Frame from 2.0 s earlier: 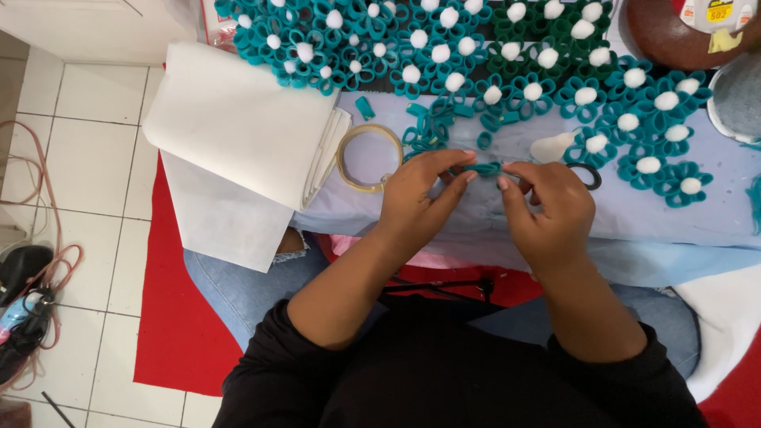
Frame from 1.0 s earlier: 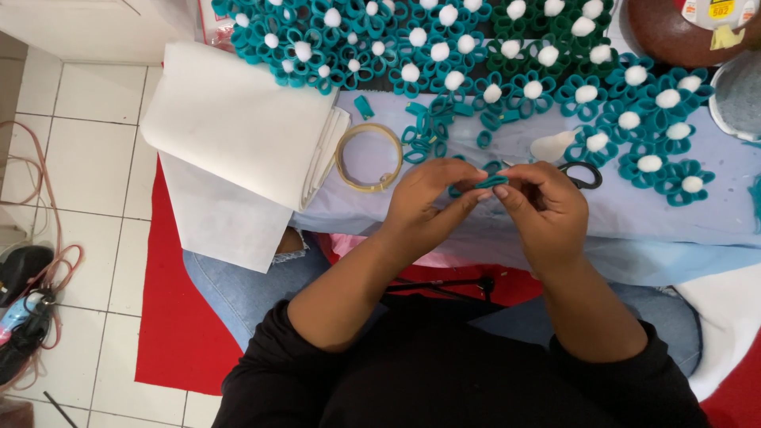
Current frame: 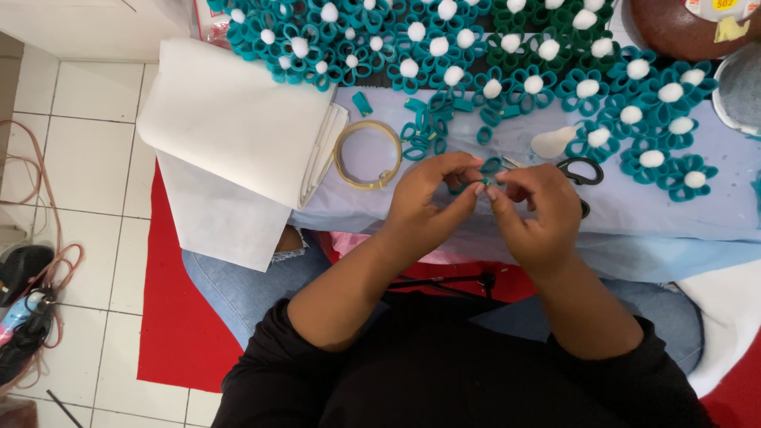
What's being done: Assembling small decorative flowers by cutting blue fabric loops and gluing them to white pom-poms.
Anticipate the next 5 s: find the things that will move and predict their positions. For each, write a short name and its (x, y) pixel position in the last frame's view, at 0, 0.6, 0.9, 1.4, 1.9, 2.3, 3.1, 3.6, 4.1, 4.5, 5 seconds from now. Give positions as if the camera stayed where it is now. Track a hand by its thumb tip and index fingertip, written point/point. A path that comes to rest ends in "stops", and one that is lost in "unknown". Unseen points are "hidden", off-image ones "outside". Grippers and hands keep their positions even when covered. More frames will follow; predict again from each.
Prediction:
left hand: (482, 184)/(479, 162) (481, 187)/(481, 163) (480, 193)/(483, 160) (476, 190)/(473, 163) (484, 191)/(476, 161) (480, 187)/(472, 156) (482, 185)/(464, 162) (476, 175)/(449, 158) (491, 185)/(466, 152) (486, 185)/(489, 162) (484, 189)/(489, 172)
right hand: (490, 179)/(498, 171) (500, 182)/(493, 185) (499, 189)/(493, 191) (500, 189)/(495, 190) (497, 183)/(495, 185) (490, 184)/(490, 187) (493, 179)/(489, 182) (499, 184)/(479, 171) (518, 176)/(505, 155) (498, 183)/(497, 176) (500, 186)/(501, 192)

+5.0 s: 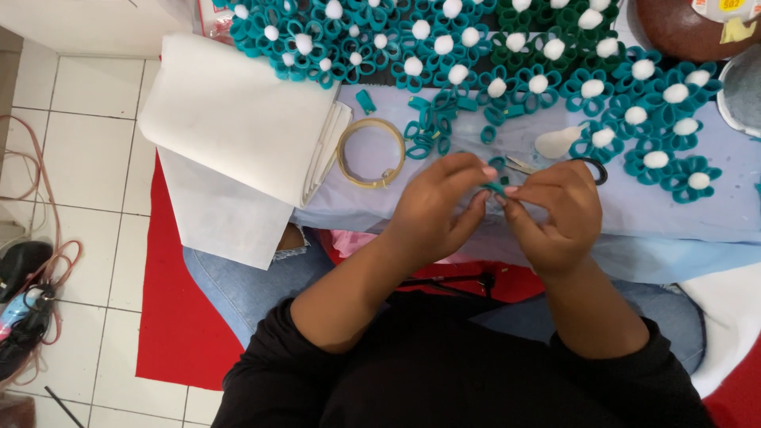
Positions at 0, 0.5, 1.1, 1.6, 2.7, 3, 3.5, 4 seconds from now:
teal fabric loop: (495, 188) (491, 174) (491, 181) (492, 181) (467, 155) (462, 152) (455, 152) (465, 156)
left hand: (487, 188)/(492, 172) (476, 175)/(471, 151) (478, 178)/(477, 155) (487, 180)/(486, 160) (460, 157)/(459, 142) (457, 160)/(459, 140) (457, 167)/(460, 138) (461, 163)/(467, 143)
right hand: (503, 186)/(504, 192) (505, 175)/(506, 176) (498, 177)/(501, 179) (494, 180)/(497, 185) (535, 162)/(534, 165) (582, 136)/(645, 114) (566, 164)/(569, 162) (498, 164)/(497, 163)

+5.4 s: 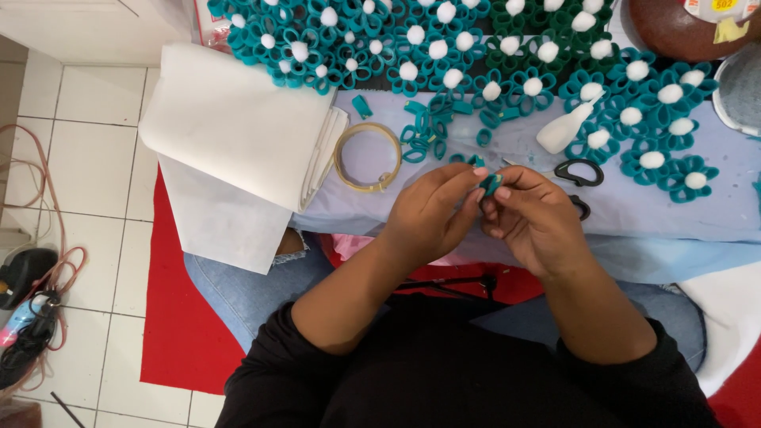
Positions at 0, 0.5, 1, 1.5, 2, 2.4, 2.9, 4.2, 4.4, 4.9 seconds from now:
teal fabric loop: (476, 162) (476, 165) (476, 167) (473, 167) (473, 169) (487, 182) (516, 222) hidden hidden hidden
teal fabric loop: (490, 184) (479, 182) (481, 183) (479, 184) (478, 186) (490, 202) (516, 240) (525, 254) (522, 253) (518, 245)
small white glue bottle: (561, 130) (561, 130) (577, 119) (591, 122) (620, 112) (544, 155) (516, 183) (542, 215) (537, 213) (528, 207)
teal flower with white pom-pom: (591, 92) (591, 92) (588, 82) (579, 81) (610, 63) (566, 117) (527, 142) (581, 157) (620, 126) (634, 77)
left hand: (484, 185)/(486, 166) (472, 183)/(468, 152) (471, 182)/(473, 153) (469, 183)/(470, 153) (469, 183)/(470, 155) (479, 189)/(484, 165) (508, 228)/(526, 204) (510, 254)/(540, 228) (509, 250)/(536, 223) (506, 243)/(530, 216)
right hand: (498, 188)/(494, 183) (569, 121)/(602, 117) (556, 114)/(585, 125) (567, 119)/(588, 129) (594, 112)/(615, 129) (533, 163)/(552, 160) (510, 190)/(521, 187) (595, 172)/(624, 134) (638, 131)/(662, 110) (648, 78)/(675, 52)

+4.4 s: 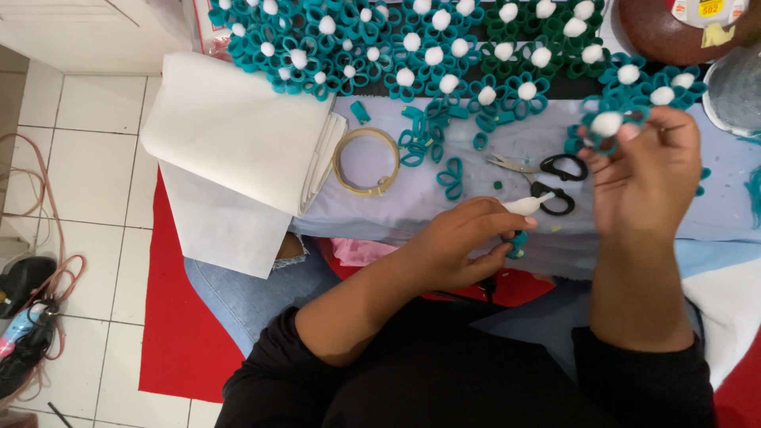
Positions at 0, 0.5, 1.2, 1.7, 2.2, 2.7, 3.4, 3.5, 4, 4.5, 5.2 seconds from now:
teal fabric loop: (515, 250) (511, 241) (509, 234) (507, 234) (507, 231) (501, 224) (474, 185) (473, 183) (469, 178) (484, 177) (483, 176)
small white glue bottle: (524, 206) (516, 197) (511, 189) (510, 189) (508, 185) (495, 178) (537, 147) (537, 147) (534, 162) (511, 178) (525, 170)
teal flower with white pom-pom: (608, 126) (621, 80) (582, 91) stops
left hand: (503, 249)/(529, 222) (501, 242)/(523, 214) (499, 238)/(521, 207) (497, 236)/(520, 207) (496, 234)/(520, 203) (493, 223)/(488, 174) (464, 179)/(475, 167) (459, 176)/(475, 169) (462, 173)/(462, 150) (469, 170)/(481, 158) (475, 177)/(474, 163)
right hand: (627, 133)/(650, 112) (636, 81)/(660, 56) (655, 96)/(645, 86) (674, 97)/(663, 67) (733, 101)/(732, 89) (494, 194)/(474, 186) (549, 153)/(532, 139) (539, 156)/(531, 137) (510, 174)/(516, 157) (473, 182)/(488, 175) (492, 176)/(495, 169)

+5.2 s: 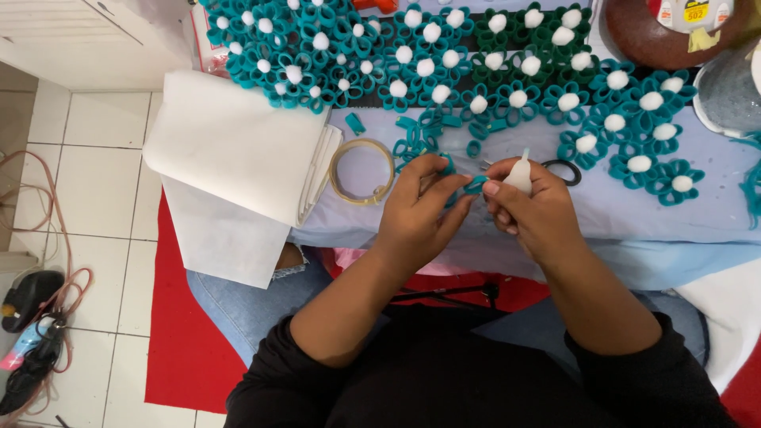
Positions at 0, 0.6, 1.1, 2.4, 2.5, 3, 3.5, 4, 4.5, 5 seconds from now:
teal fabric loop: (447, 164) (435, 156) hidden (505, 214) stops
teal fabric loop: (476, 184) (461, 175) (487, 198) (487, 192) (488, 192) (487, 192) (486, 191) (461, 174) stops
small white glue bottle: (518, 177) (534, 148) (556, 144) (551, 159) (552, 162) (547, 166) (549, 165) (534, 166) (527, 166) (524, 168)
left hand: (467, 187)/(465, 173) (460, 184)/(450, 169) (475, 208)/(476, 190) (472, 193)/(475, 191) (472, 195)/(476, 190) (470, 194)/(475, 193) (469, 194)/(474, 191) (448, 187)/(446, 184) (451, 187)/(448, 183) (451, 186)/(452, 182)
right hand: (486, 184)/(489, 177) (535, 159)/(531, 138) (575, 140)/(571, 134) (572, 139)/(567, 144) (569, 145)/(568, 150) (560, 153)/(558, 155) (564, 149)/(561, 154) (549, 164)/(550, 156) (539, 168)/(545, 158) (532, 170)/(538, 161)

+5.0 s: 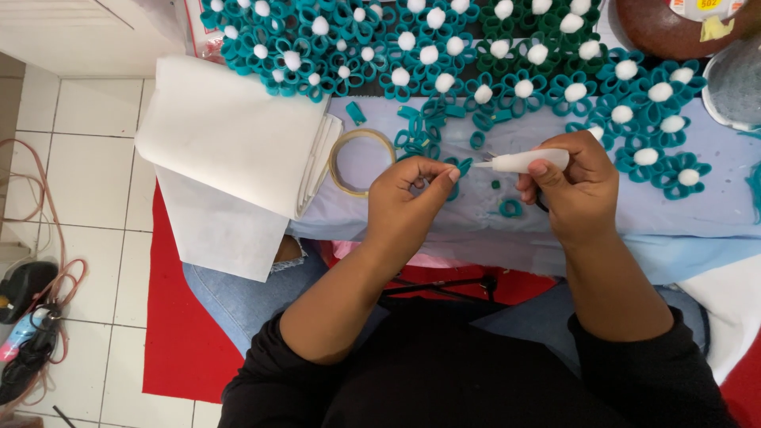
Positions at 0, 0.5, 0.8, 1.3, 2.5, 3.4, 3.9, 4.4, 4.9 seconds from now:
teal fabric loop: (464, 166) (465, 168) (467, 167) (466, 161) (468, 167) (487, 166) (477, 171) (493, 172) (486, 183)
small white glue bottle: (529, 160) (529, 161) (544, 152) (566, 128) (531, 126) stops
left hand: (453, 179)/(454, 175) (454, 180)/(455, 175) (454, 179)/(455, 174) (459, 175)/(451, 169) (461, 181)/(453, 175) (462, 180)/(472, 176) (464, 196)/(453, 169) (454, 187)/(466, 166) (459, 191)/(462, 162)
right hand: (537, 163)/(543, 154) (535, 164)/(542, 153) (559, 145)/(556, 141) (578, 136)/(584, 122) (531, 147)/(565, 141) (496, 170)/(496, 170) (484, 163)/(495, 166) (510, 169)/(510, 166) (495, 169)/(505, 179)

